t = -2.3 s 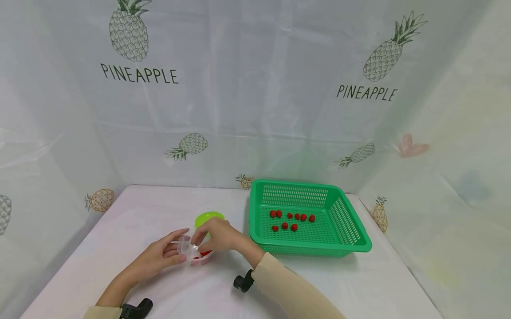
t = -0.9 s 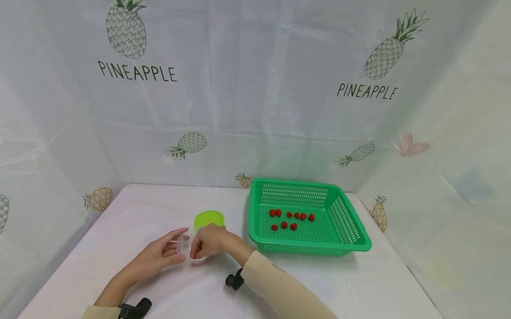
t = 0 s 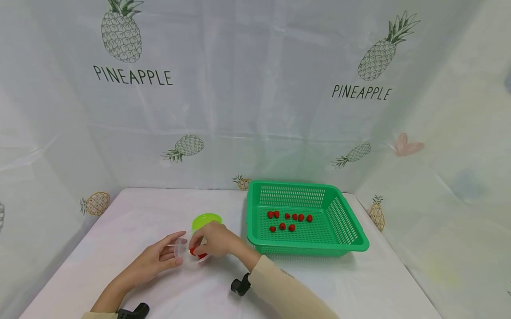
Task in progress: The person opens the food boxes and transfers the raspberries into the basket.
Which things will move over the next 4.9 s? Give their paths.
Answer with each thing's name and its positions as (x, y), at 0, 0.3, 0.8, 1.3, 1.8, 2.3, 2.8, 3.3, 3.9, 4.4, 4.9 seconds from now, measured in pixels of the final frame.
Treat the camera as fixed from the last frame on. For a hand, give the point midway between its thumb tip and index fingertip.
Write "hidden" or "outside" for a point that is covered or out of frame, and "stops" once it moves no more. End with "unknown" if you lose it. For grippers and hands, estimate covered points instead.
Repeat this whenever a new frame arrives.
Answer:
red raspberry: (192, 252) (202, 239) (260, 214) (301, 214) (301, 219) (301, 224) (300, 228) stops
right hand: (191, 256) (201, 243) (260, 218) (303, 218) (304, 223) (302, 227) (303, 231) (301, 221) (258, 220) (216, 233) (202, 245)

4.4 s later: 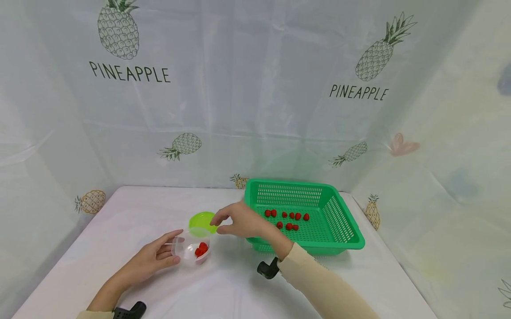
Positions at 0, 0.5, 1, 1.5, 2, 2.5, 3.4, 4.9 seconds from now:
red raspberry: hidden hidden hidden hidden hidden (201, 253) (228, 218) (303, 219)
right hand: (214, 232) (200, 243) (197, 250) (199, 252) (200, 252) (200, 255) (229, 220) (306, 221)

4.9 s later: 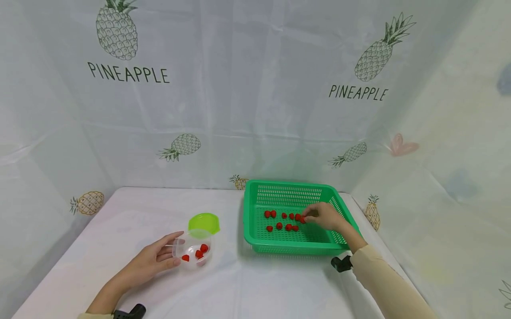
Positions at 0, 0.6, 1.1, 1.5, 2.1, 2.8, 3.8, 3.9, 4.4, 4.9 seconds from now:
right hand: (306, 222) (305, 227) (305, 230) (303, 224) (268, 215) (208, 230) (186, 257) (185, 258) stops

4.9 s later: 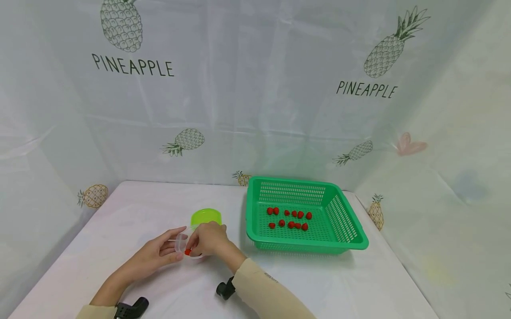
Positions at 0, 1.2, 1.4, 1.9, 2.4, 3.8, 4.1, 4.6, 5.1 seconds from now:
red raspberry: (188, 252) (202, 225) (218, 215) (282, 201) (309, 208) (312, 225) stops
right hand: (188, 257) (200, 229) (217, 220) (283, 206) (312, 213) (315, 230) (315, 231) (313, 221) (266, 218)

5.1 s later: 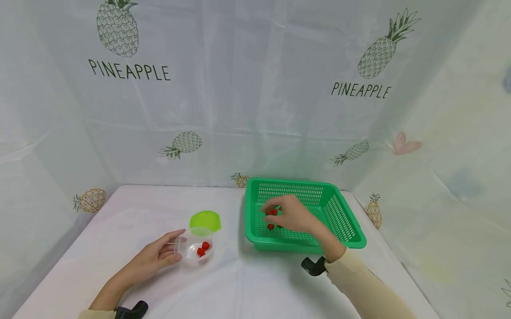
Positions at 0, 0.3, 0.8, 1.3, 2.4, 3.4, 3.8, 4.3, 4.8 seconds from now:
red raspberry: (201, 252) (201, 252) (201, 252) (201, 252) (200, 251) (204, 235) (233, 218) (271, 206) (302, 211)
right hand: (264, 219) (230, 228) (202, 242) (197, 249) (196, 255) (203, 238) (232, 222) (274, 209) (306, 214)

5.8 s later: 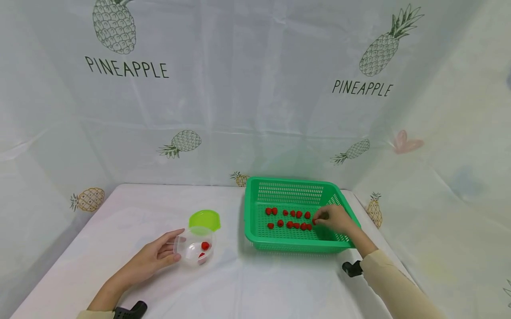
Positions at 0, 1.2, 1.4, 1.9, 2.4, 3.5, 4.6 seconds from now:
red raspberry: (201, 256) (201, 256) (201, 256) (201, 256) (201, 256) (199, 254) (202, 230)
right hand: (317, 224) (300, 215) (274, 216) (212, 234) (198, 245) (196, 261) (198, 234)

